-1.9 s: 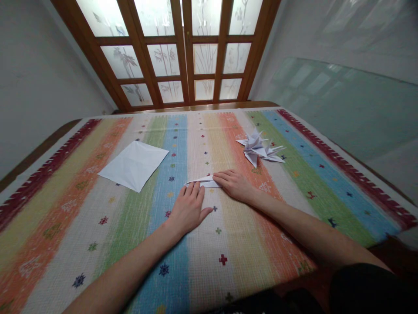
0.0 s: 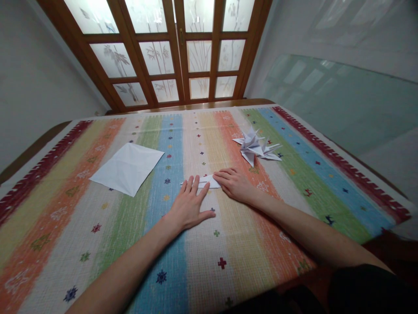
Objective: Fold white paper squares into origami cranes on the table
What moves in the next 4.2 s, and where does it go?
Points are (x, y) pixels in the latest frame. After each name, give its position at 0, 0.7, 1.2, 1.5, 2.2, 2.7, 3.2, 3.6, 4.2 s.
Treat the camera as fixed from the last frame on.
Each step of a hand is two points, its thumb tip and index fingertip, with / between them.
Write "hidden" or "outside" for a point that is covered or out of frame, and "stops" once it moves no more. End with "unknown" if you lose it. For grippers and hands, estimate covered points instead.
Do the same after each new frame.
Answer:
white folded origami crane: (206, 181) (216, 181) (210, 176) (205, 184) (198, 172) (200, 168) (196, 168) (196, 166) (195, 164)
left hand: (215, 214)/(209, 184) (210, 192)/(214, 179) (204, 176)/(206, 167) (206, 178)/(204, 172) (200, 173)/(195, 170) (202, 175)/(197, 169) (197, 173)/(192, 170) (198, 172)/(196, 175) (197, 174)/(201, 176)
right hand: (220, 184)/(212, 179) (230, 182)/(220, 175) (224, 165)/(224, 149) (209, 166)/(211, 156) (204, 170)/(205, 163) (202, 172)/(203, 167) (200, 173)/(206, 169) (200, 174)/(203, 175) (203, 177)/(197, 175)

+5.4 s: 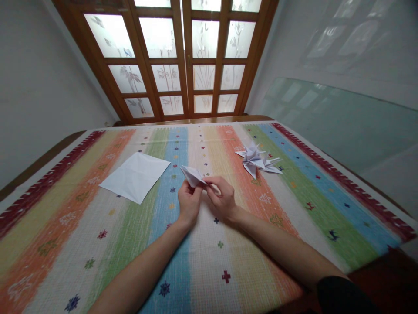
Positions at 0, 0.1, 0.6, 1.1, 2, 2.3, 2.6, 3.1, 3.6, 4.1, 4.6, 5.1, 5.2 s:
white folded origami crane: (193, 178) (194, 177) (192, 176) (186, 174) (189, 177) (195, 181) (203, 182) (206, 186) (206, 186) (206, 187) (204, 186) (207, 183) (206, 183)
left hand: (204, 183)/(199, 180) (203, 183)/(200, 179) (200, 179)/(197, 180) (190, 174)/(188, 175) (191, 173)/(189, 174) (197, 179)/(196, 180) (202, 182)/(195, 174) (201, 191)/(202, 179) (205, 188)/(201, 182) (207, 193)/(202, 185) (204, 185)/(200, 189) (204, 188)/(206, 184) (204, 189)/(206, 185)
right hand: (207, 186)/(202, 182) (207, 184)/(204, 182) (200, 183)/(206, 185) (195, 192)/(198, 197) (194, 194)/(196, 198) (201, 187)/(202, 177) (206, 184)/(207, 174) (212, 187)/(209, 180) (208, 188)/(209, 182) (208, 188)/(211, 185) (205, 188)/(211, 190) (208, 186)/(210, 183) (208, 186)/(210, 185)

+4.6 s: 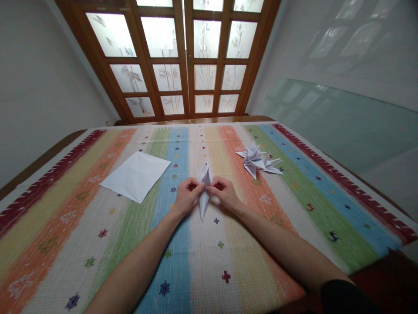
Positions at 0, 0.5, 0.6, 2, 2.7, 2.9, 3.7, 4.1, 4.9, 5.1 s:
white folded origami crane: (204, 186) (208, 183) (207, 183) (207, 188) (204, 195) (203, 198) (206, 187) (207, 175) stops
left hand: (205, 185)/(200, 189) (205, 188)/(207, 184) (205, 189)/(207, 185) (206, 187)/(198, 177) (200, 180)/(194, 184) (195, 177)/(190, 186) (203, 183)/(198, 178) (211, 187)/(205, 178) (200, 186)/(202, 185) (205, 190)/(206, 184)
right hand: (206, 188)/(212, 190) (209, 186)/(211, 183) (209, 186)/(210, 185) (208, 186)/(214, 180) (206, 194)/(208, 184) (206, 196)/(207, 187) (209, 184)/(213, 184) (212, 185)/(206, 185) (208, 186)/(208, 188) (211, 182)/(211, 186)

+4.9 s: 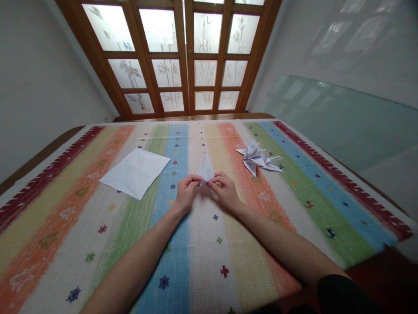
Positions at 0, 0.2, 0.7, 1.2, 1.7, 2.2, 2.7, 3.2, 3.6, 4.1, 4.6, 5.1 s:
white folded origami crane: (206, 172) (207, 173) (204, 171) (206, 172) (206, 173) (206, 175) (206, 174) (205, 174) (202, 176) (201, 178) (204, 182) (207, 188)
left hand: (199, 183)/(202, 182) (204, 187)/(205, 181) (205, 181)/(200, 182) (209, 184)/(204, 182) (209, 185)/(204, 184) (210, 188)/(205, 184) (209, 185)/(204, 182) (206, 184)/(200, 175) (206, 182)/(199, 186) (205, 182)/(200, 181) (209, 185)/(201, 191) (206, 184)/(203, 195)
right hand: (208, 183)/(207, 185) (210, 179)/(211, 183) (206, 184)/(211, 171) (204, 185)/(211, 182) (203, 189)/(209, 188) (204, 190)/(210, 190) (206, 186)/(210, 184) (206, 184)/(212, 178) (204, 186)/(209, 177) (204, 186)/(206, 182) (203, 193)/(207, 187) (208, 181)/(212, 190)

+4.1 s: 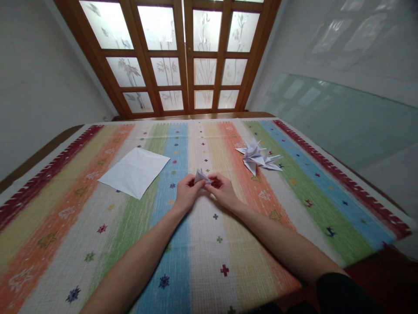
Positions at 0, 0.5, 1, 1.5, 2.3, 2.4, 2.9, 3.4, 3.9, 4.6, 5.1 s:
white folded origami crane: (201, 177) (203, 182) (207, 187) (205, 178) (207, 184) (209, 184) (205, 179) (203, 172) (204, 171) (195, 182) (201, 189)
left hand: (205, 181)/(200, 181) (209, 184)/(201, 191) (206, 183)/(203, 195) (196, 178)/(196, 184) (202, 184)/(201, 184) (203, 184)/(201, 186) (197, 176)/(188, 175) (188, 171)/(181, 173) (184, 170)/(181, 171) (192, 173)/(192, 171) (203, 182)/(205, 181)
right hand: (204, 186)/(206, 181) (202, 192)/(207, 187) (208, 180)/(212, 189) (214, 179)/(216, 182) (212, 183)/(214, 187) (213, 183)/(217, 187) (219, 173)/(222, 178) (220, 170)/(223, 169) (221, 169)/(223, 168) (202, 187)/(203, 194) (209, 184)/(201, 179)

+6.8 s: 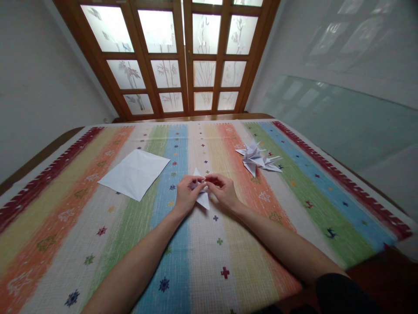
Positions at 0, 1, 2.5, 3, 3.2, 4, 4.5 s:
white folded origami crane: (202, 191) (203, 187) (199, 171) (246, 153) stops
white square paper sheet: (135, 174) (135, 174) (135, 174) (135, 174) (135, 174) (137, 171) (199, 198)
left hand: (205, 183)/(203, 181) (197, 179)/(195, 171) (179, 171)/(176, 169) (192, 174)/(189, 174) (190, 172)/(187, 171) (141, 190)/(148, 190) (223, 227)/(228, 211)
right hand: (207, 183)/(204, 180) (208, 178)/(209, 177) (218, 169)/(218, 166) (243, 163)/(252, 159) (245, 162)/(255, 157) (244, 179)/(248, 169) (219, 201)/(212, 198)

